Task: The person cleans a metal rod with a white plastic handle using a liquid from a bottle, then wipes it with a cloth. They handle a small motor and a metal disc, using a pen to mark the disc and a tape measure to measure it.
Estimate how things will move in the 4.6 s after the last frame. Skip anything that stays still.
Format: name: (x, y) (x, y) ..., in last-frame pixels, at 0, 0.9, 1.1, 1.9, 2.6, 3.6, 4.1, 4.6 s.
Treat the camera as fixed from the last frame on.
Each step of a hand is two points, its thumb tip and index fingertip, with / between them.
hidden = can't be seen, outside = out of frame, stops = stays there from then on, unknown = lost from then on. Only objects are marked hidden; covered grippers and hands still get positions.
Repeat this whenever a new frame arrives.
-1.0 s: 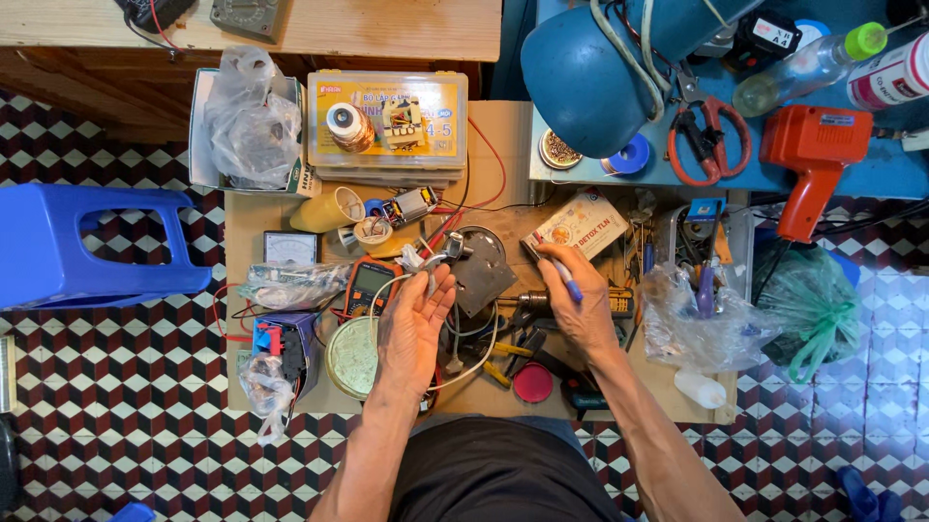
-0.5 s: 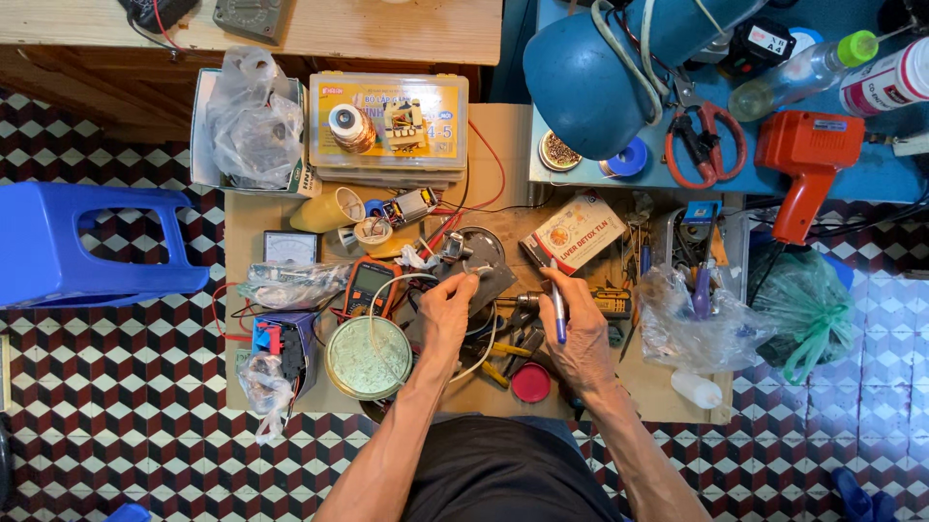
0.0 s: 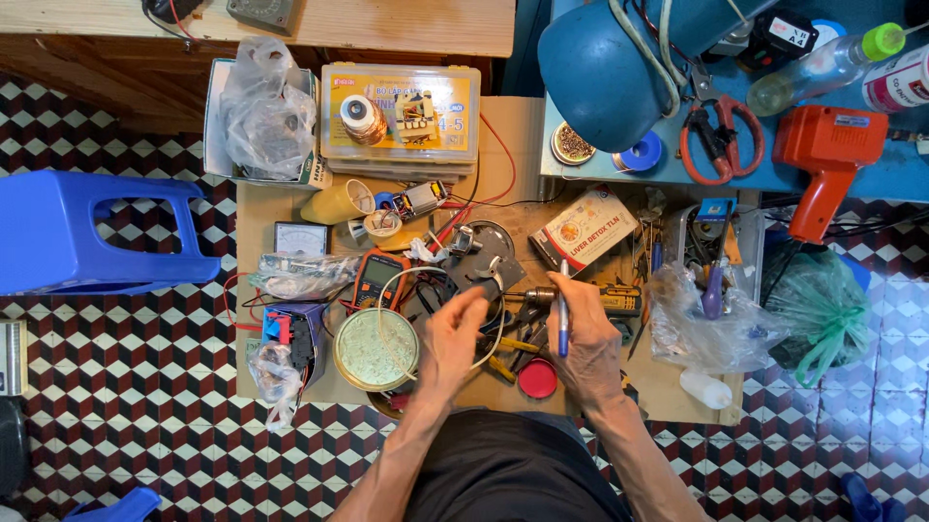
blue and silver pen: (563, 309) (530, 302) (528, 304) (527, 297) (499, 320) (566, 340) (728, 338) (669, 349)
blue pen cap: hidden (601, 341) (601, 320) (590, 291) (585, 237) (653, 278) stops
left hand: (479, 304)/(478, 292) (533, 306)/(540, 295) (534, 312)/(536, 299) (532, 306)/(533, 289) (495, 304)/(493, 299) (508, 316)/(520, 328) (484, 303)/(467, 293) (488, 286)/(478, 280)
right hand: (555, 308)/(555, 273) (598, 304)/(586, 307) (606, 297)/(590, 300) (585, 297)/(583, 276) (574, 237)/(581, 227) (560, 351)/(563, 322) (713, 324)/(715, 312) (654, 333)/(658, 317)

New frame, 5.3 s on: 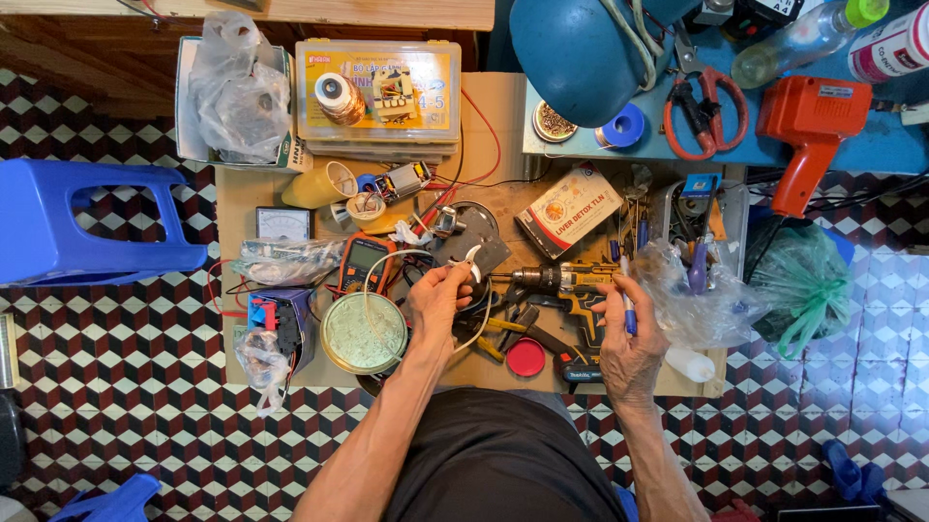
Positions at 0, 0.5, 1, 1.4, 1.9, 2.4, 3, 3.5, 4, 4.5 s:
blue and silver pen: (629, 304) (488, 183) outside outside outside (725, 333) (721, 301) (710, 308) (712, 307) (704, 307)
small metal rod with curved white handle: (470, 261) (423, 255) (337, 217) (333, 214) (327, 211) (473, 230) (533, 225) (530, 234) (532, 241) (529, 244)
metal measuring tape strip: hidden hidden hidden hidden outside (622, 248) (625, 245) (616, 252) (616, 257) (613, 260)
left hand: (465, 265)/(464, 270) (419, 260)/(421, 260) (345, 204)/(365, 199) (297, 186)/(317, 191) (332, 221)/(347, 222) (465, 232)/(466, 231) (516, 225)/(513, 224) (516, 237)/(513, 229) (522, 242)/(516, 234) (519, 246)/(513, 240)
right hand: (612, 297)/(614, 278) (479, 189)/(469, 169) outside outside outside (719, 281)/(716, 280) (706, 265)/(701, 264) (691, 272)/(687, 269) stops

